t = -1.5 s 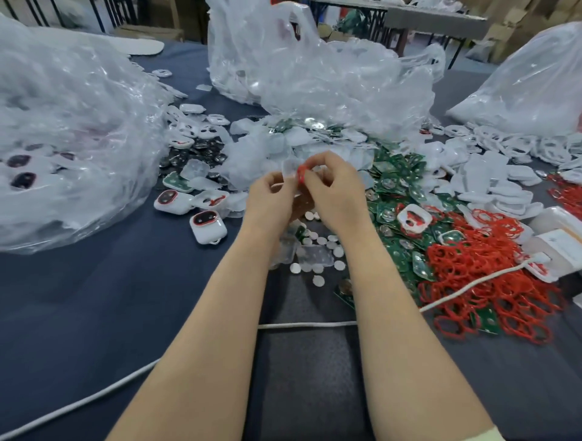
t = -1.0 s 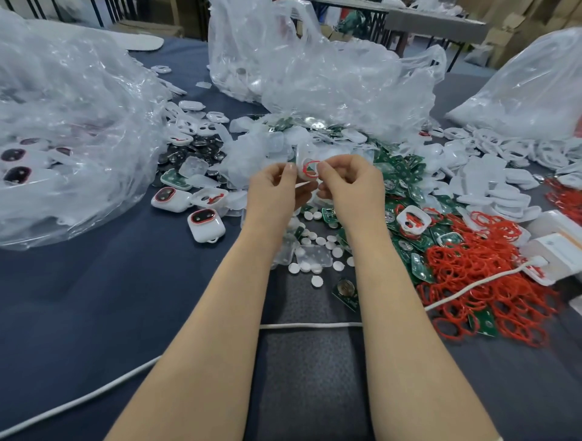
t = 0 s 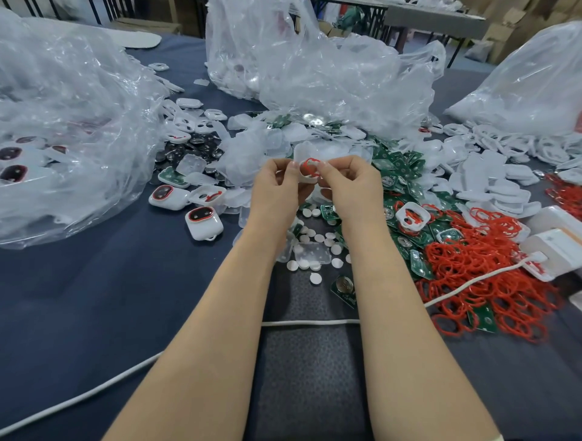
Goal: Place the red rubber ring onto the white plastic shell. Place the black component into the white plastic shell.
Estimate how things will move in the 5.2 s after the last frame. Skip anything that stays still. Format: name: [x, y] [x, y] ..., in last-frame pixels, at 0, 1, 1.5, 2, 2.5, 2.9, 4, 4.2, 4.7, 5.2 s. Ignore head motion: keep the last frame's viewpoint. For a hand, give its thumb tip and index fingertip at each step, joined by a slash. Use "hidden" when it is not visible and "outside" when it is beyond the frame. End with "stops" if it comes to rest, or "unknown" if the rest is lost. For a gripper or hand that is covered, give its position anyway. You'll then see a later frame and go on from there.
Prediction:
white plastic front shell: [307, 165] [299, 161] [302, 161] [305, 162] [305, 155] [184, 141] [197, 142] [248, 149] [312, 178] [316, 178]
red rubber ring: [310, 166] [302, 167] [304, 168] [305, 167] [241, 149] [180, 132] [195, 137] [247, 142] [312, 170] hidden
black oval component: hidden hidden hidden hidden hidden hidden [234, 137] [287, 139] [338, 158] [316, 170]
left hand: [292, 163]/[299, 165] [293, 163]/[295, 165] [299, 162]/[298, 165] [297, 162]/[301, 164] [281, 133]/[304, 158] [188, 134]/[188, 131] [197, 139]/[200, 133] [249, 146]/[251, 138] [309, 174]/[318, 167] [309, 172]/[315, 164]
right hand: [317, 163]/[320, 168] [309, 165]/[315, 166] [312, 166]/[308, 168] [309, 160]/[313, 168] [320, 170]/[315, 159] [342, 166]/[332, 152] [238, 128]/[228, 133] [295, 134]/[282, 136] [339, 165]/[343, 157] [324, 169]/[328, 169]

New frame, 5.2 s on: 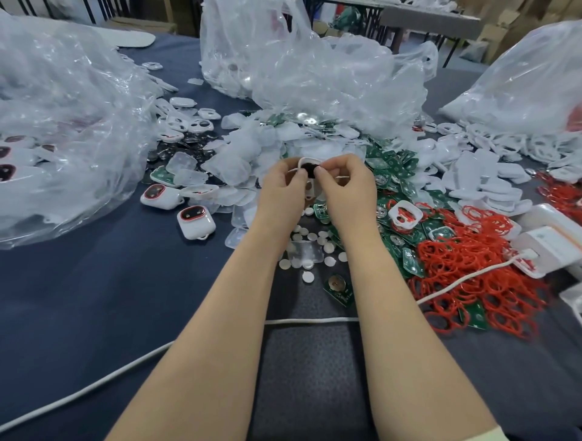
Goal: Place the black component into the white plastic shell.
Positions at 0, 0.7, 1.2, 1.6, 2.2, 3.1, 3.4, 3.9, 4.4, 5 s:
white plastic front shell: [309, 176] [312, 178] [312, 179] [309, 178] [305, 174] [277, 167] [268, 163] [276, 164] [282, 163] [296, 162]
black oval component: [309, 169] [310, 170] [308, 172] [307, 172] [306, 166] [276, 161] [266, 157] [273, 158] [281, 157] [294, 157]
small white round button: hidden hidden hidden hidden hidden hidden hidden hidden [319, 186] [308, 168]
left hand: [302, 171]/[308, 163] [305, 165]/[313, 163] [304, 176]/[312, 167] [303, 177]/[312, 166] [298, 166]/[303, 153] [275, 163]/[269, 157] [263, 161]/[257, 156] [272, 158]/[265, 157] [276, 160]/[270, 159] [297, 169]/[290, 158]
right hand: [317, 168]/[321, 167] [312, 169]/[311, 165] [313, 170]/[316, 168] [312, 173]/[313, 168] [316, 163]/[310, 169] [316, 204]/[307, 202] [305, 210]/[302, 202] [304, 211]/[303, 201] [319, 181]/[315, 177] [313, 168]/[313, 164]

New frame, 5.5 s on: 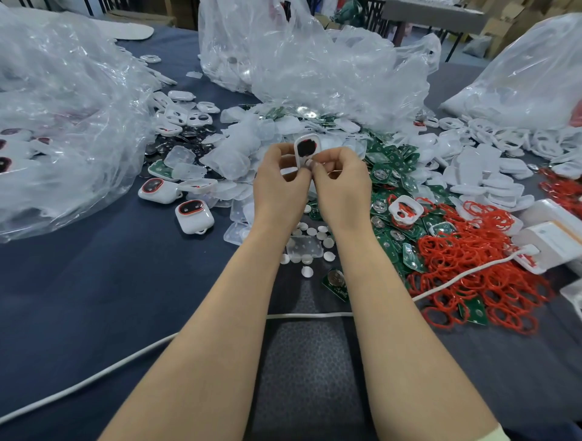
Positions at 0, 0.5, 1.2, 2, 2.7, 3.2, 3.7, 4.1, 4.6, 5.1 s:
white plastic front shell: [308, 154] [310, 156] [252, 142] [266, 149] [301, 169] [297, 167] [313, 178] [318, 186] [318, 182] [317, 179]
black oval component: [306, 147] [308, 150] [250, 136] [262, 143] [299, 163] [295, 161] [309, 170] [319, 175] [317, 173] [315, 169]
translucent plastic insert: hidden hidden [273, 233] [312, 187] [330, 168] [331, 169] [322, 163] [319, 181] [319, 177] [317, 174]
left hand: [306, 166]/[304, 150] [307, 160]/[307, 153] [253, 144]/[241, 130] [268, 154]/[257, 141] [296, 163]/[292, 155] [287, 160]/[290, 153] [287, 148]/[312, 164] [298, 147]/[320, 168] [318, 182]/[320, 167] [314, 186]/[316, 163]
right hand: [312, 159]/[312, 159] [310, 162]/[320, 160] [261, 237]/[268, 219] [315, 195]/[306, 172] [332, 160]/[336, 156] [336, 174]/[343, 161] [335, 154]/[336, 146] [329, 163]/[323, 161] [324, 165]/[321, 157] [325, 163]/[325, 161]

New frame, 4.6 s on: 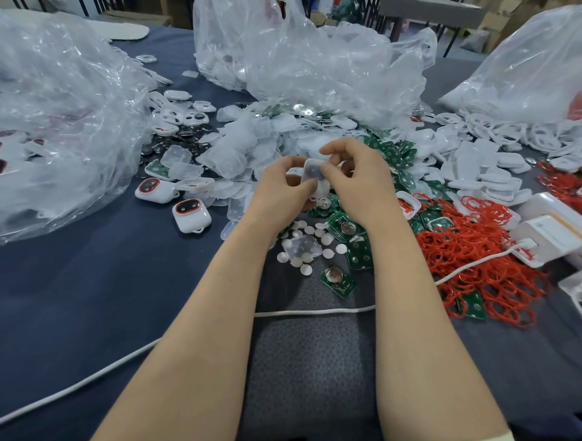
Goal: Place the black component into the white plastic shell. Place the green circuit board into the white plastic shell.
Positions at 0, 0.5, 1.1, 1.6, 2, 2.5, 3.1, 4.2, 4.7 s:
white plastic front shell: [316, 179] [314, 176] [312, 172] [312, 174] [313, 174] [313, 174] [312, 175] [280, 164] [285, 167]
black oval component: [314, 170] [312, 166] [310, 165] [309, 166] [312, 165] [311, 165] [310, 169] [279, 157] [282, 159]
translucent plastic insert: [316, 175] [314, 172] [328, 151] [318, 166] [314, 170] [313, 172] [312, 173] [280, 163] [285, 166]
green circuit board: [322, 205] [322, 205] [322, 205] [322, 205] [322, 205] [322, 205] [322, 205] [322, 204] [323, 175]
left hand: [315, 179]/[317, 164] [311, 184]/[313, 161] [298, 169]/[306, 161] [297, 168]/[303, 156] [298, 168]/[305, 158] [299, 167]/[308, 158] [309, 177]/[312, 159] [283, 157]/[279, 149] [286, 161]/[282, 152]
right hand: [321, 162]/[318, 155] [322, 160]/[322, 158] [344, 142]/[346, 139] [330, 153]/[329, 152] [323, 157]/[322, 157] [320, 156]/[320, 155] [319, 158]/[322, 159] [321, 207]/[323, 193] [322, 169]/[328, 170]

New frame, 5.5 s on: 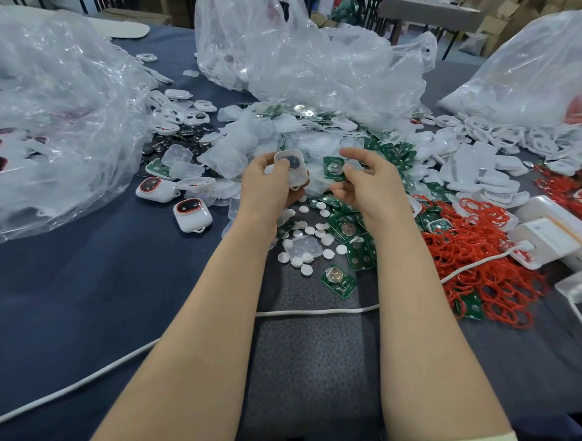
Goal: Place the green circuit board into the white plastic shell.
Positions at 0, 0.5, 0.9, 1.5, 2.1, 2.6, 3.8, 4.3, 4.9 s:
white plastic front shell: [292, 170] [271, 156] [271, 156] [297, 170] [307, 179] [311, 183] [312, 184] [312, 179] [314, 178]
black oval component: [290, 162] [268, 149] [268, 149] [294, 162] [304, 169] hidden hidden hidden hidden
translucent plastic insert: [292, 168] [271, 155] [271, 155] [297, 169] [307, 176] hidden hidden hidden hidden
green circuit board: [335, 168] [327, 177] [320, 184] [319, 155] [324, 163] [312, 175] [312, 181] [311, 175] [313, 173]
left hand: [282, 159]/[285, 154] [268, 154]/[269, 148] [266, 152]/[267, 145] [289, 163]/[289, 157] [291, 158]/[305, 165] [292, 156]/[312, 167] [291, 153]/[313, 169] [312, 176]/[313, 165] [315, 177]/[316, 165]
right hand: [347, 167]/[339, 152] [275, 232]/[296, 228] [315, 185]/[316, 178] [330, 157]/[321, 145] [328, 154]/[327, 145] [320, 166]/[317, 160] [316, 167]/[312, 164] [315, 166]/[316, 166] [318, 163]/[318, 167]

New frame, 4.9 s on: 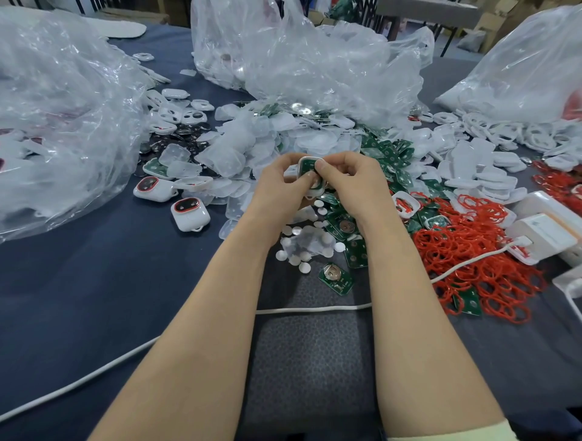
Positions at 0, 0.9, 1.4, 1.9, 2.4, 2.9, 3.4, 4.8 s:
white plastic front shell: [311, 176] [391, 151] [407, 139] [403, 138] [296, 165] [289, 169] [296, 171] [301, 170]
green circuit board: [310, 171] [391, 148] [407, 137] [403, 136] [295, 163] [289, 166] [295, 169] hidden
white plastic back cover: hidden hidden hidden [445, 130] [334, 147] [318, 162] [330, 153] [301, 165]
left hand: [313, 175]/[314, 163] [395, 152]/[392, 137] [412, 141]/[406, 128] [408, 137]/[402, 127] [291, 160]/[294, 151] [273, 156]/[284, 157] [289, 164]/[291, 160] [299, 163]/[298, 148]
right hand: [316, 161]/[315, 165] [449, 157]/[439, 152] [451, 163]/[466, 150] [449, 131]/[447, 129] [344, 143]/[346, 138] [323, 155]/[319, 147] [332, 153]/[338, 143] [304, 162]/[308, 162]

